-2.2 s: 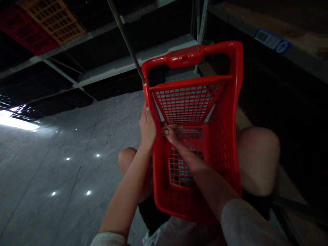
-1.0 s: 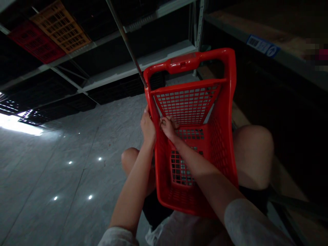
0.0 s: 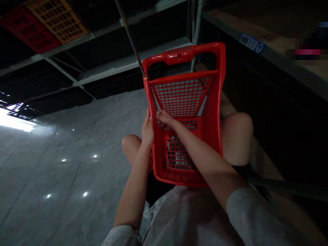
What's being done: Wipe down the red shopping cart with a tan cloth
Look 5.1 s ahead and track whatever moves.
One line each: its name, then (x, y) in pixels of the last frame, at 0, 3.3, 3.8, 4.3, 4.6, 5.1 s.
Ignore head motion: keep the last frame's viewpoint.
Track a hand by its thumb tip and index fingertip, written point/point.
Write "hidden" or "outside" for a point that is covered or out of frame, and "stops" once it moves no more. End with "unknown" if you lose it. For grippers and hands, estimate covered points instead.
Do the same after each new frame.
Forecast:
red shopping cart: (183, 118) hidden (175, 117) (177, 115) (176, 115) (176, 112)
tan cloth: (161, 123) (156, 163) (147, 148) (150, 126) (143, 87) (152, 143)
right hand: (152, 112)/(152, 112) (152, 164)/(152, 156) unknown

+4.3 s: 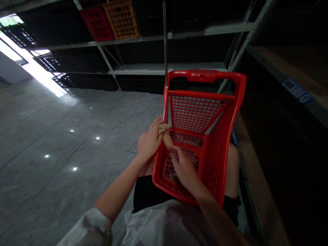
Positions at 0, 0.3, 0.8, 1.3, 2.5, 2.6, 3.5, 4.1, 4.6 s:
red shopping cart: (196, 133) (196, 134) (197, 131) (196, 131) (195, 132) (196, 133) (195, 139) stops
tan cloth: (165, 133) (171, 96) (162, 150) (169, 102) (162, 169) (163, 173) hidden hidden (172, 183)
left hand: (162, 132)/(165, 122) (170, 89)/(173, 78) (158, 155)/(161, 155) (171, 100)/(174, 95) (159, 186)/(165, 181) (160, 173)/(167, 170) (171, 191)/(177, 183) (179, 194)/(184, 188) (199, 193)/(201, 189)
right hand: (172, 154)/(168, 148) (164, 162)/(157, 151) (163, 166)/(156, 156) (166, 162)/(159, 154) (192, 162)/(189, 162) (190, 162)/(189, 161) (211, 187)/(209, 196) (222, 187)/(209, 184) (218, 176)/(207, 175)

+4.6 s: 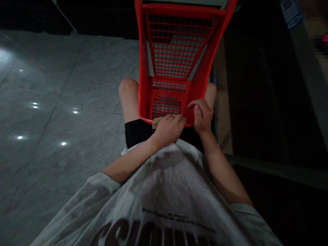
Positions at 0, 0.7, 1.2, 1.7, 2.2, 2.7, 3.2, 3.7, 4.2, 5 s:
red shopping cart: (175, 65) (174, 56) (172, 59) (173, 59) (171, 63) (171, 62) (172, 65) (170, 60) (164, 44) (159, 41)
tan cloth: (157, 123) (178, 118) (188, 106) (197, 96) (191, 106) (198, 64) (197, 62) (191, 102) (190, 90) (185, 75)
left hand: (180, 124)/(181, 123) (174, 106)/(179, 90) (162, 111)/(164, 107) (160, 112)/(162, 108) (161, 113)/(159, 115) (191, 124)/(180, 123) (189, 126)/(178, 126) (189, 126)/(180, 124) (184, 97)/(180, 98) (179, 94)/(180, 96)
right hand: (196, 105)/(186, 109) (174, 119)/(178, 101) (179, 123)/(176, 111) (199, 101)/(196, 92) (197, 112)/(194, 104) (203, 70)/(199, 62) (200, 66)/(195, 59) (199, 106)/(195, 100) (195, 95)/(191, 88) (193, 78)/(187, 71)

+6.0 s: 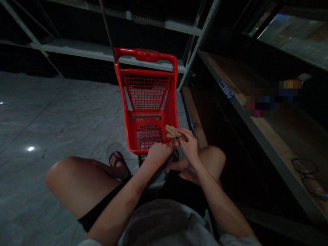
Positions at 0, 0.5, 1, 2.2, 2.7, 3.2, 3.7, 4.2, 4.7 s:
red shopping cart: (149, 106) (148, 104) (149, 102) (152, 101) (148, 99) (144, 100) (142, 101) (140, 101) (134, 101)
tan cloth: (173, 133) (175, 126) (179, 133) (173, 141) (168, 139) (167, 138) (165, 145) (165, 147) (166, 144)
left hand: (167, 148)/(168, 148) (160, 147)/(154, 142) (159, 146)/(151, 149) (164, 141)/(156, 138) (161, 140)/(154, 140) (162, 142)/(153, 141) (164, 140)/(154, 140) (167, 136)/(158, 138) (172, 132)/(166, 132)
right hand: (180, 137)/(175, 131) (181, 128)/(178, 123) (179, 140)/(179, 135) (175, 141)/(179, 138) (163, 144)/(168, 139) (167, 139)/(168, 135) (164, 147)/(166, 142) (163, 147)/(165, 145) (165, 145)/(167, 142)

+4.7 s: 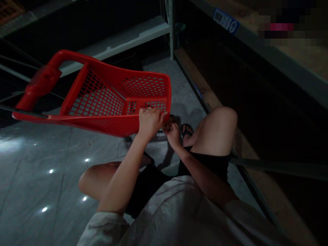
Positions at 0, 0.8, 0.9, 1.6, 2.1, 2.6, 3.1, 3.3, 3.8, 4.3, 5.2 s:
red shopping cart: (110, 98) (107, 105) (108, 106) (114, 112) (113, 113) (115, 113) (114, 113) (114, 113) (114, 112) (121, 109) (125, 107)
tan cloth: (169, 126) (164, 108) (160, 114) (171, 124) (162, 128) (155, 126) (153, 130) (153, 132) (153, 132) (162, 128) (150, 112)
left hand: (166, 113)/(161, 114) (144, 111)/(146, 111) (145, 111)/(147, 111) (159, 111)/(162, 107) (146, 118)/(149, 112) (138, 120)/(140, 117) (138, 120)/(139, 118) (138, 120)/(139, 118) (138, 119)/(140, 118) (142, 112)/(148, 111) (129, 118)/(132, 117)
right hand: (168, 127)/(168, 123) (163, 116)/(161, 109) (161, 121)/(157, 117) (170, 127)/(168, 124) (164, 131)/(161, 128) (156, 132)/(152, 130) (155, 133)/(150, 131) (156, 134)/(151, 131) (156, 134)/(150, 132) (162, 128)/(158, 124) (154, 117)/(149, 112)

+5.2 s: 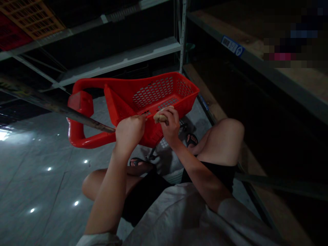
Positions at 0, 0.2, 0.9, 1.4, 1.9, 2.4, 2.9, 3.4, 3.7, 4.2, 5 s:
red shopping cart: (139, 111) (140, 110) (139, 111) (135, 113) (131, 113) (128, 111) (133, 111) (136, 109) (135, 108) (133, 108) (127, 110)
tan cloth: (160, 118) (162, 134) (159, 138) (152, 129) (125, 123) (125, 124) (141, 127) (153, 138) (161, 113) (148, 121) (147, 121)
left hand: (143, 120)/(144, 120) (143, 120)/(144, 121) (142, 120)/(143, 121) (119, 136)/(125, 127) (97, 127)/(82, 125) (101, 127)/(100, 121) (118, 124)/(108, 120) (117, 123)/(106, 122) (118, 123)/(106, 120) (120, 122)/(109, 118) (124, 134)/(126, 118)
right hand: (163, 122)/(160, 117) (165, 136)/(162, 134) (162, 139)/(158, 137) (154, 135)/(149, 132) (132, 129)/(124, 126) (133, 133)/(125, 128) (148, 127)/(141, 121) (158, 135)/(154, 132) (163, 123)/(160, 116) (140, 129)/(134, 125) (154, 127)/(147, 120)

